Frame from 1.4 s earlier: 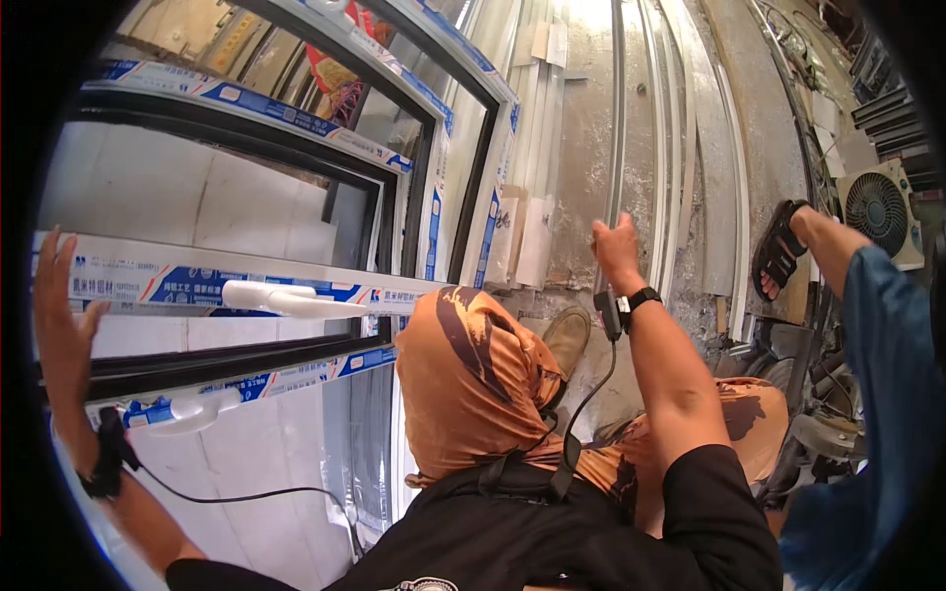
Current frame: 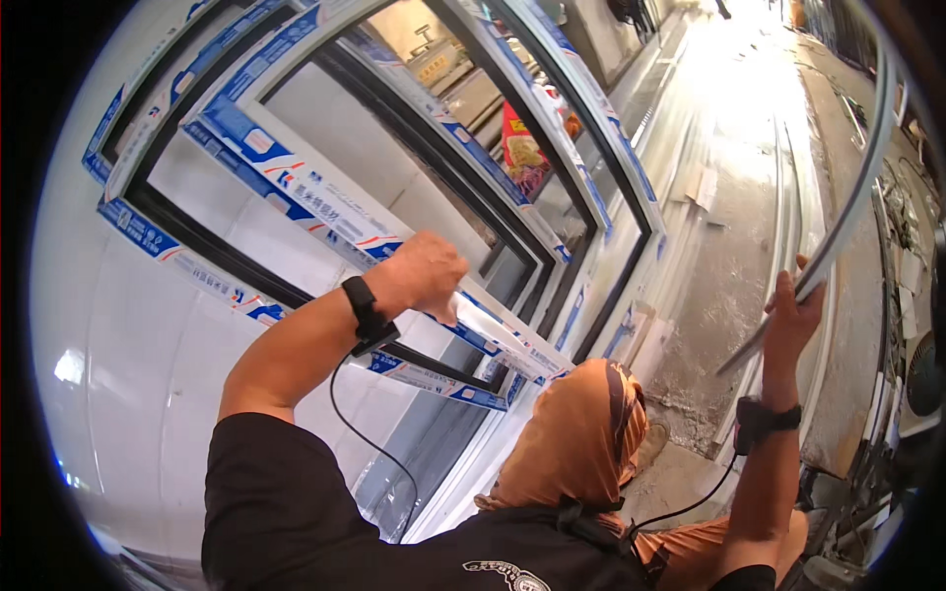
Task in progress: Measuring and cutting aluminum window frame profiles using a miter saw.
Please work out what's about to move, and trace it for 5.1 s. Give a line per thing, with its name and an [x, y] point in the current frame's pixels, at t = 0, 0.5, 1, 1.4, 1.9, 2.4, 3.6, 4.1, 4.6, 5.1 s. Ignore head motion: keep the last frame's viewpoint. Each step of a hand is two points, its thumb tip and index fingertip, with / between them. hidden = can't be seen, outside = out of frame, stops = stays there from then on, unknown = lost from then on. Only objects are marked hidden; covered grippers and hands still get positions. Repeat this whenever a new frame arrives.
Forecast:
long silver aluminum strip: [871, 170] [850, 148] [864, 166] [832, 207] [837, 218] [881, 297] [591, 119] [561, 129] [533, 133] [525, 132]
white window sash with blue tape and handle: [443, 165] [450, 165] [461, 168] [424, 226] [424, 245] [382, 204] stops
left hand: [447, 314]/[442, 279] [452, 307]/[447, 278] [479, 315]/[471, 277] [438, 389]/[430, 356] [416, 423]/[412, 389] [674, 411]/[662, 360] [659, 142]/[640, 143] [627, 171]/[612, 166] [590, 181]/[571, 165] [581, 180]/[566, 166]
right hand: [784, 272]/[796, 260] [770, 272]/[782, 256] [778, 268]/[791, 253] [766, 260]/[782, 247] [792, 265]/[786, 241] [830, 261]/[820, 253] [764, 273]/[747, 263] [704, 299]/[691, 302] [705, 336]/[700, 334] [707, 335]/[704, 332]

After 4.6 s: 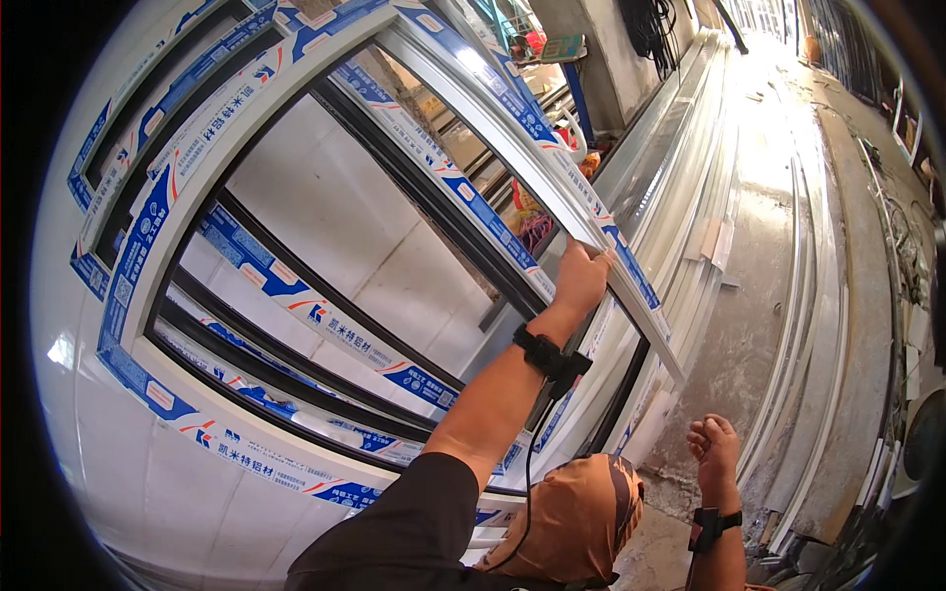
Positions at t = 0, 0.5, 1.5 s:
left hand: [610, 251]/[590, 229] [599, 246]/[583, 228] [594, 239]/[571, 229]

